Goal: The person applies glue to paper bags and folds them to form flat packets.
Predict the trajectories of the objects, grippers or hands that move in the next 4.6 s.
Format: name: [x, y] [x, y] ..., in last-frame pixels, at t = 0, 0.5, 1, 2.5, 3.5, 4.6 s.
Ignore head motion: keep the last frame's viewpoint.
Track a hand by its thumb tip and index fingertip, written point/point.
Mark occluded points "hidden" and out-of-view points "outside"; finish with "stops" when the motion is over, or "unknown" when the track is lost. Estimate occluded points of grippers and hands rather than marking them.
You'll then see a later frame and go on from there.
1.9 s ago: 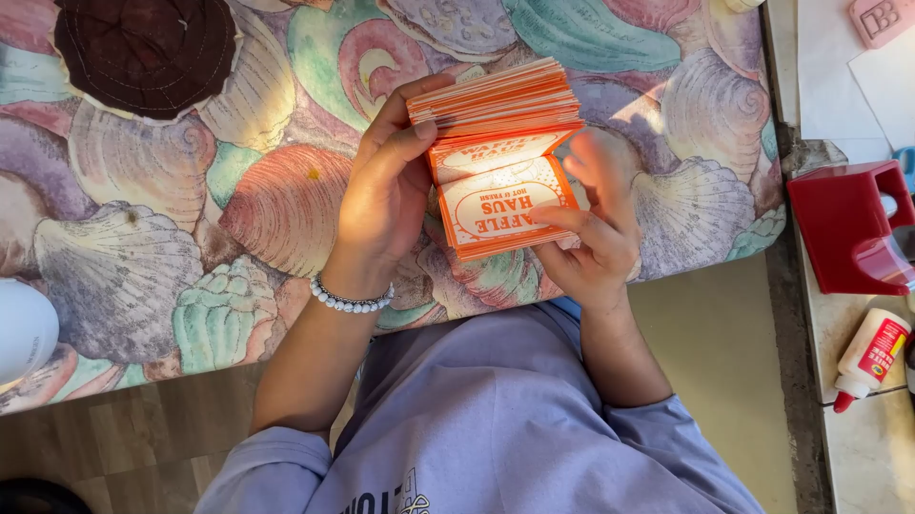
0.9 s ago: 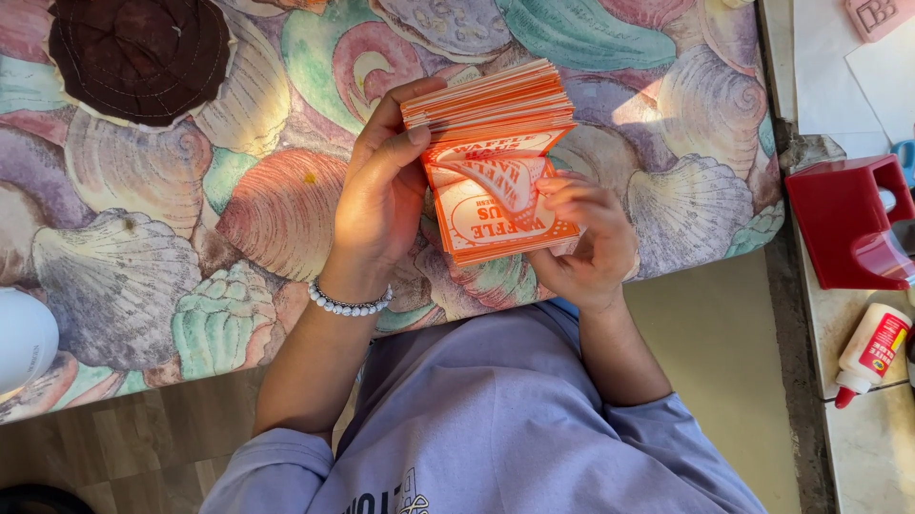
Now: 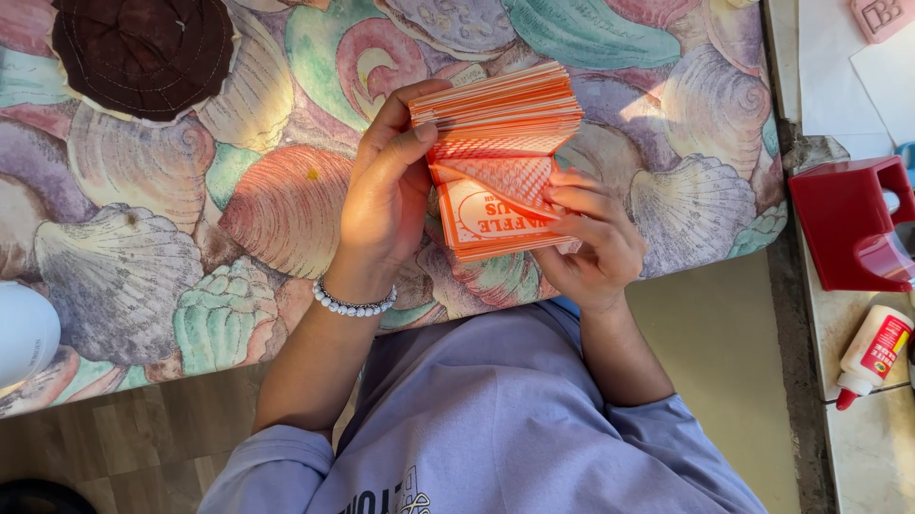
thick stack of orange and white paper bags: [497, 117] [506, 126] [506, 127] [508, 122] [513, 120] [520, 128]
stack of orange and white paper bags: [506, 217] [514, 216] [515, 213] [521, 208] [521, 216] [529, 212]
left hand: [432, 134]/[444, 87] [439, 170]/[394, 103] [482, 260]/[488, 220] [484, 235]/[476, 233] [461, 165]/[445, 153] [475, 210]/[474, 211]
right hand: [530, 230]/[555, 224] [552, 218]/[549, 220] [535, 223]/[557, 210] [540, 216]/[556, 221] [542, 225]/[550, 242] [554, 207]/[564, 207]

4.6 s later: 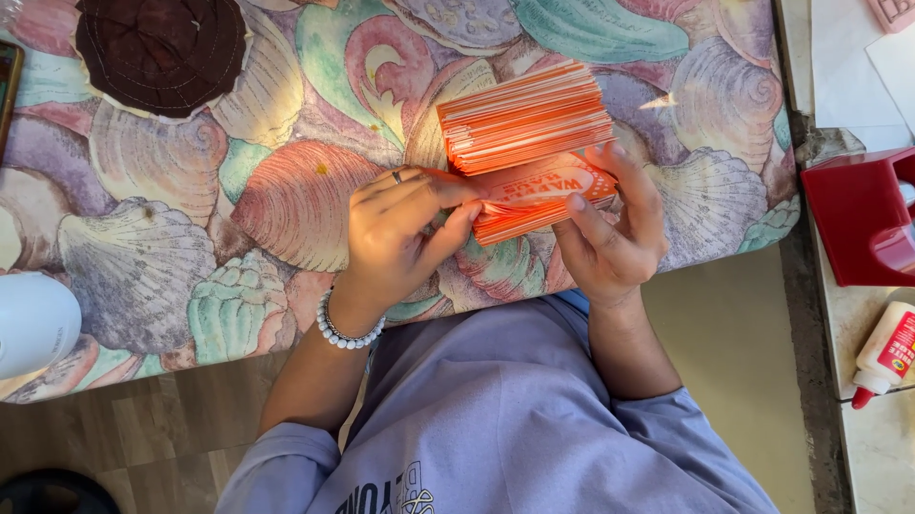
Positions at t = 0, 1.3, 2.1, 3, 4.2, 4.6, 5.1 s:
thick stack of orange and white paper bags: [523, 121] [496, 97] [439, 90] [476, 69] outside outside outside
stack of orange and white paper bags: [532, 204] [539, 165] [833, 129] [630, 90] [630, 90] [630, 90] [695, 133]
left hand: [478, 202]/[478, 203] [494, 112]/[464, 132] [437, 87]/[399, 119] [461, 108]/[474, 35] [446, 89]/[445, 57] [578, 184]/[570, 62] [610, 235]/[648, 105]
right hand: [558, 200]/[567, 199] [566, 132]/[552, 141] outside [526, 101]/outside outside [694, 67]/[744, 33] [671, 135]/[702, 101]

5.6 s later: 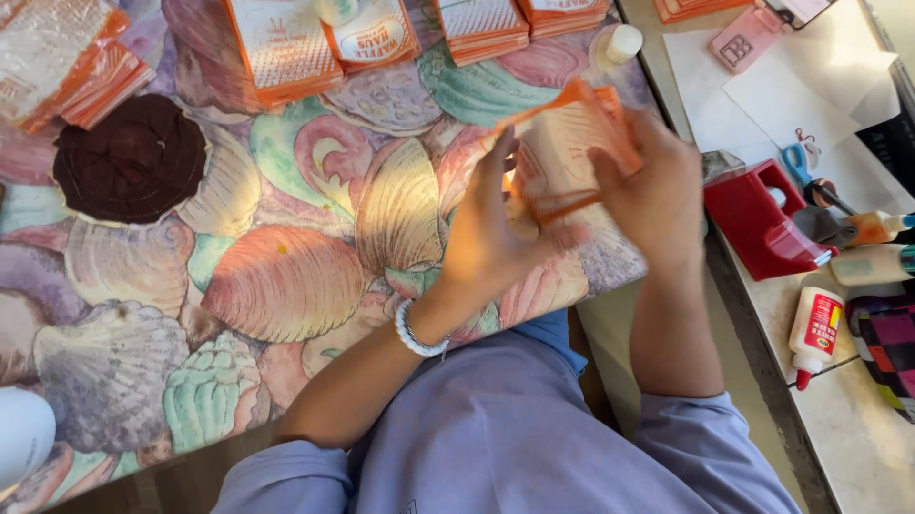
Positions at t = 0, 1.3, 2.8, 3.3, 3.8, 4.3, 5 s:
stack of orange and white paper bags: [569, 151] [406, 198] [387, 183] [378, 162] [350, 123] [340, 114] [337, 120]
left hand: [583, 229]/[511, 127] [390, 214]/[387, 169] [364, 180]/[342, 149] [358, 184]/[349, 157] [352, 191]/[296, 99] [344, 174]/[274, 90] [330, 183]/[286, 105]
right hand: [595, 155]/[597, 122] [491, 179]/[508, 109] [454, 176]/[448, 143] [447, 168]/[441, 129] [414, 127]/[404, 92] [429, 145]/[442, 52] [400, 147]/[395, 127]

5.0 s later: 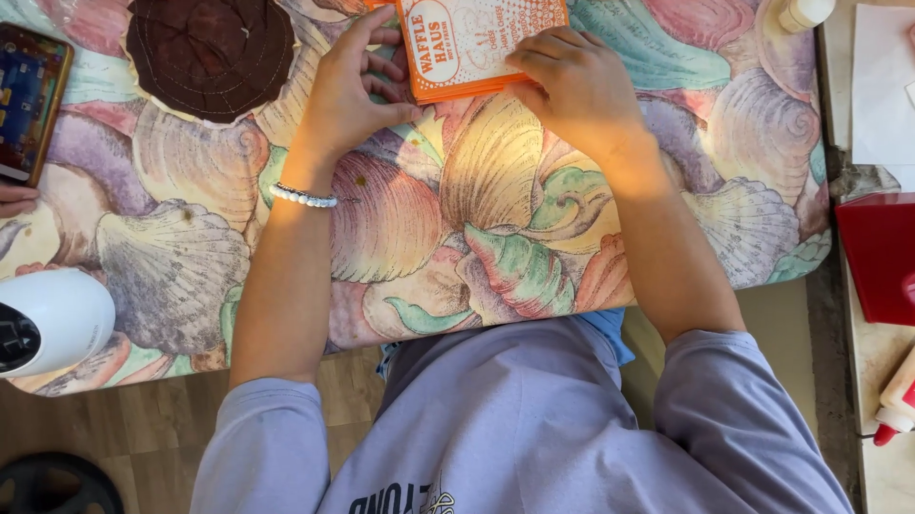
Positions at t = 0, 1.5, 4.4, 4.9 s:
stack of orange and white paper bags: [483, 43] [481, 52] [492, 59] [495, 56]
left hand: [424, 115]/[396, 10] [428, 93]/[423, 45] [395, 35]/[386, 24] [430, 82]/[419, 32]

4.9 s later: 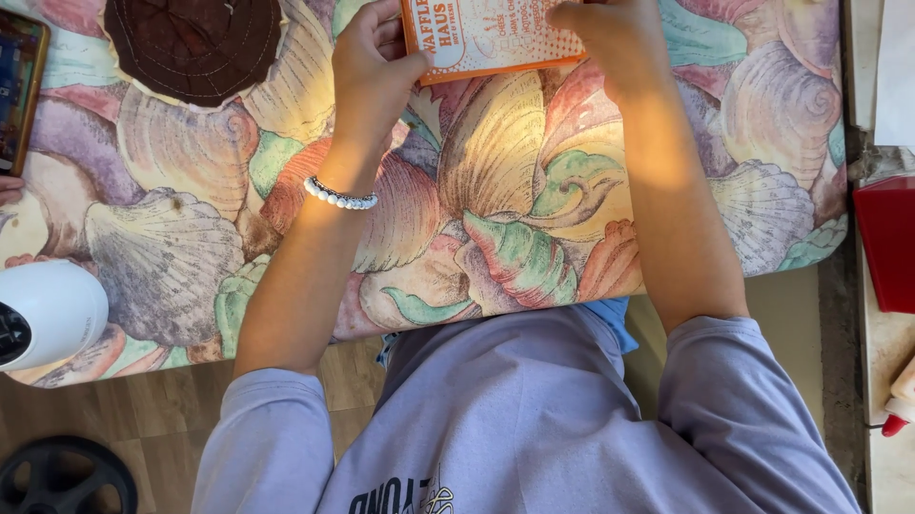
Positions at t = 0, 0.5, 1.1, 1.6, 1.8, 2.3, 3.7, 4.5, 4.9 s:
stack of orange and white paper bags: [495, 31] [490, 32] [479, 33] [475, 38] [472, 38] [479, 37] [499, 46] stops
small bunch of Waffle Haus paper bags: hidden hidden hidden hidden hidden hidden [485, 99] [493, 109] [505, 59]
left hand: [426, 61]/[413, 6] [448, 68]/[410, 3] [450, 75]/outside [447, 78]/[416, 7] [446, 76]/[416, 8] [442, 75]/outside [488, 111]/[436, 53] [492, 122]/[429, 40] [483, 113]/[431, 48]
right hand: [550, 20]/outside [521, 62]/outside [518, 48]/[513, 42] [499, 55]/[502, 33] [499, 45]/[503, 32] [531, 4]/[538, 2] [515, 107]/[517, 119] [512, 111]/[515, 128] [599, 67]/[593, 84]

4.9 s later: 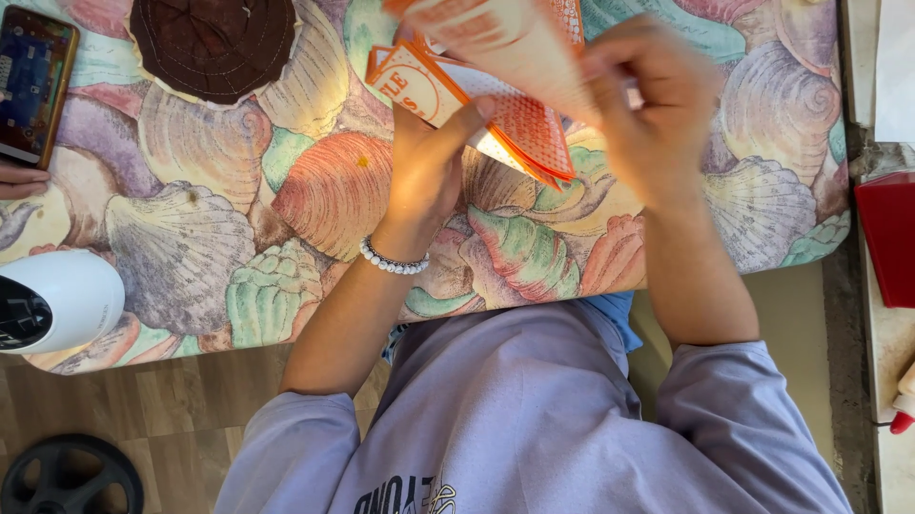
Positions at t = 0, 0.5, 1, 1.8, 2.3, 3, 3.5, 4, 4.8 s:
thin bunch of Waffle Haus paper bags: [465, 111] [395, 74] [503, 37] [499, 31] stops
small bunch of Waffle Haus paper bags: [508, 50] [551, 173] [552, 170] [574, 158] [562, 180] [555, 145] [557, 164] [589, 154] [601, 141]
single Waffle Haus paper bag: hidden hidden hidden hidden hidden hidden [434, 142] [386, 177] [386, 155]
left hand: [486, 101]/[437, 40] [395, 83]/[329, 27] [393, 16]/[425, 0] [423, 12]/outside [515, 226]/[467, 137] [508, 197]/[492, 171] [467, 182]/[438, 157] [379, 183]/[327, 139] [451, 261]/[437, 203]
right hand: [597, 53]/[592, 70] [576, 189]/[576, 153] [558, 22]/outside [629, 150]/[674, 96] [552, 185]/[565, 121] [592, 141]/[612, 160] [565, 149]/[589, 158] [598, 135]/[636, 79] [615, 143]/[628, 99]

